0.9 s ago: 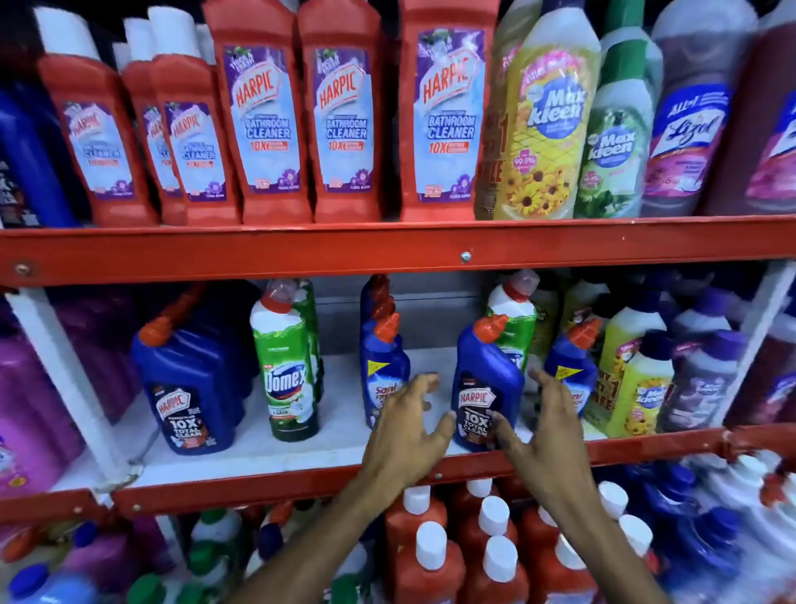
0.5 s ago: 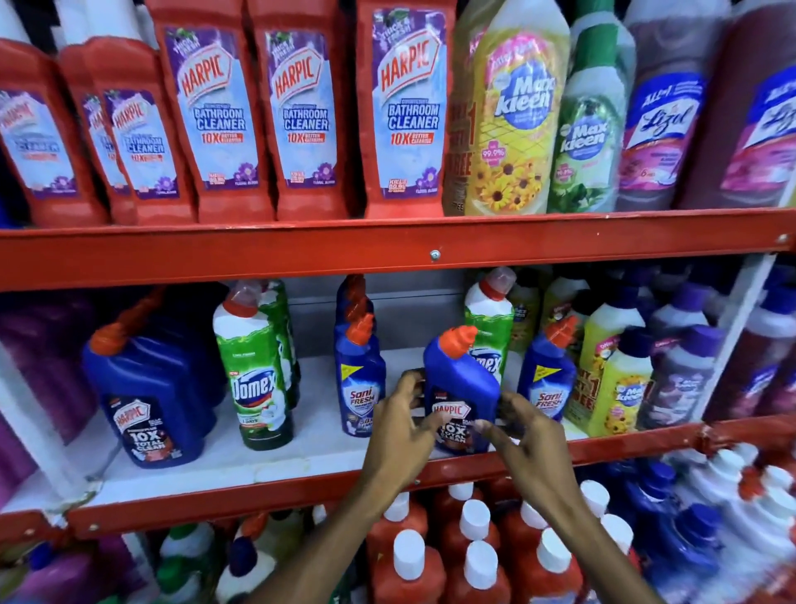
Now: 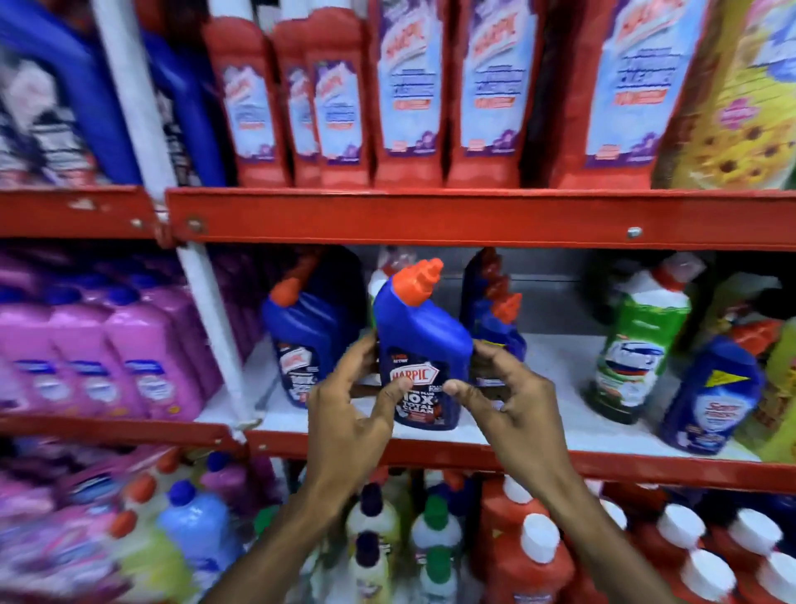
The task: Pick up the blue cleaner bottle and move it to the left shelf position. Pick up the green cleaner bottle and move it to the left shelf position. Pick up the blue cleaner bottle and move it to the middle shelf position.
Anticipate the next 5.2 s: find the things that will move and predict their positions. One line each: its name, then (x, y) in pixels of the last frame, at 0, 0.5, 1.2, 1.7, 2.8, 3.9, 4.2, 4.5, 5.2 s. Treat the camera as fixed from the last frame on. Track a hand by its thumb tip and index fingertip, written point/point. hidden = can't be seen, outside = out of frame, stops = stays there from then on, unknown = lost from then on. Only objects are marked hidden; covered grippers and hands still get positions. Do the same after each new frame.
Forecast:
blue Harpic cleaner bottle: (420, 349) (287, 367) (282, 371) stops
green Domex cleaner bottle: (639, 342) (639, 342) (639, 342) (639, 342) (529, 341) (389, 353) stops
blue Sani Fresh cleaner bottle: (718, 390) (718, 390) (718, 390) (718, 390) (718, 390) (718, 390) (718, 390) (718, 390) (609, 369)
left hand: (406, 377)/(387, 326) (267, 386)/(251, 348) (361, 405)/(347, 345) (577, 411)/(590, 356) (509, 378)/(497, 333) (462, 416)/(460, 369) (603, 447)/(613, 383) (672, 441)/(672, 382) (594, 390)/(584, 364)
right hand: (448, 386)/(456, 347) (303, 391)/(307, 363) (424, 396)/(431, 333) (624, 407)/(655, 361) (542, 390)/(558, 360) (523, 414)/(527, 366) (657, 436)/(670, 378) (731, 443)/(765, 400) (629, 407)/(627, 377)

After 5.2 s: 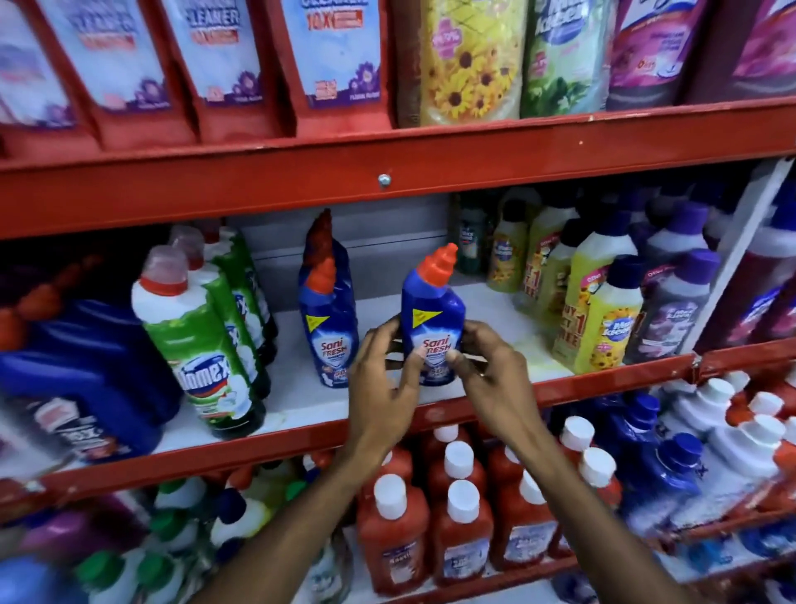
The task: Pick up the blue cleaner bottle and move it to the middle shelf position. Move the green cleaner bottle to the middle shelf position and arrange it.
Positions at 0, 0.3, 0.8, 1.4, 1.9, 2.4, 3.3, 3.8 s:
blue Harpic cleaner bottle: (68, 399) (68, 399) (68, 399) (68, 399) (68, 399) (68, 399) (68, 399) (91, 386)
blue Sani Fresh cleaner bottle: (432, 321) (336, 353) stops
left hand: (416, 345)/(407, 321) (324, 380)/(308, 347) (310, 372)/(288, 343) (300, 346)/(334, 337) (238, 392)/(259, 360) (154, 375)/(195, 357) (115, 414)/(148, 380) (16, 412)/(59, 380)
right hand: (451, 354)/(448, 326) (362, 381)/(353, 355) (358, 367)/(371, 333) (357, 347)/(335, 342) (400, 356)/(391, 328) (240, 368)/(256, 347) (223, 389)/(222, 367) (119, 408)/(150, 379)

